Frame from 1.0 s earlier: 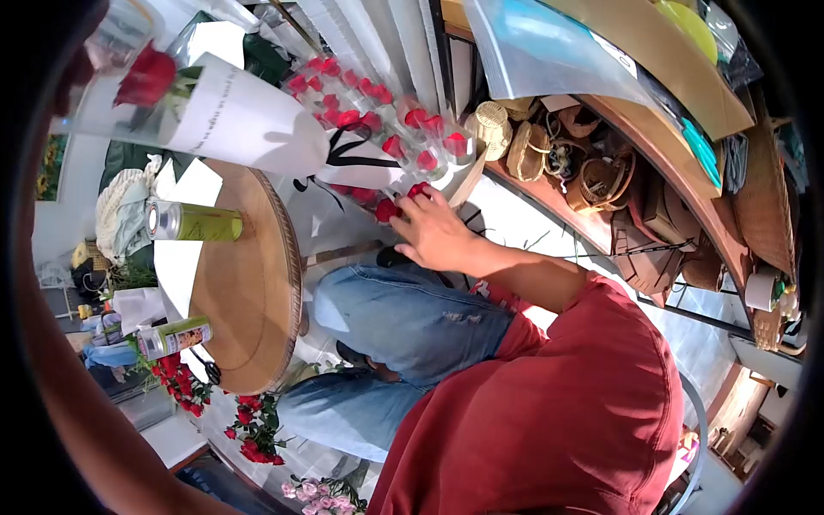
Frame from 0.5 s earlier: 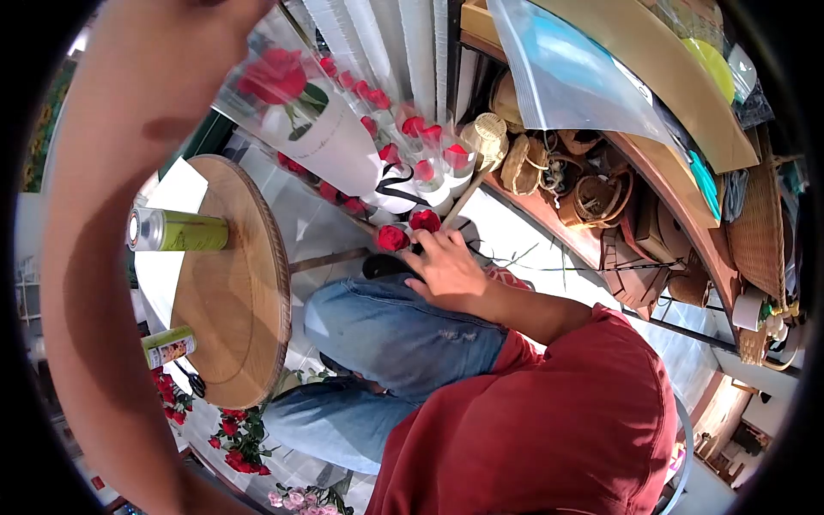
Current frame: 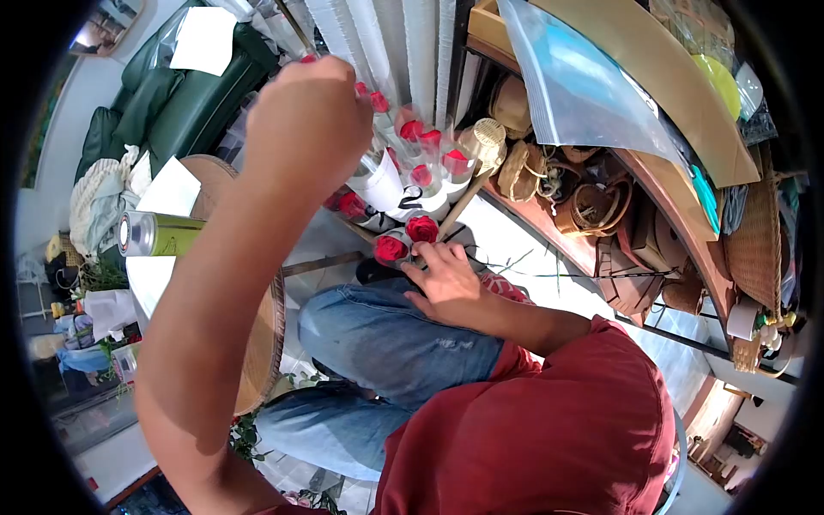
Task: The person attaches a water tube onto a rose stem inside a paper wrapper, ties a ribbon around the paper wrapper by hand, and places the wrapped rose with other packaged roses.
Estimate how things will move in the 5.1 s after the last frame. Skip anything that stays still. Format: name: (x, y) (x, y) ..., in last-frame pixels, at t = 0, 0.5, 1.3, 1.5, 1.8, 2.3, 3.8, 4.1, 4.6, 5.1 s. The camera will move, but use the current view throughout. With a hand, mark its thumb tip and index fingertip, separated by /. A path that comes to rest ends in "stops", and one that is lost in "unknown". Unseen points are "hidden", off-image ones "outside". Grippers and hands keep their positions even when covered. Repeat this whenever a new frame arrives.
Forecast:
left hand: (356, 94)/(334, 102) (387, 164)/(375, 164) (365, 293)/(358, 269) (377, 357)/(361, 323) (369, 397)/(352, 368) (361, 396)/(350, 381) (375, 381)/(369, 373) (375, 374)/(366, 369) (373, 372)/(362, 366) (368, 373)/(362, 363)
right hand: (413, 295)/(405, 265) (414, 263)/(414, 238) (434, 207)/(436, 179) (387, 300)/(380, 272) (351, 359)/(323, 320) (336, 355)/(306, 313) (475, 276)/(488, 279) stops

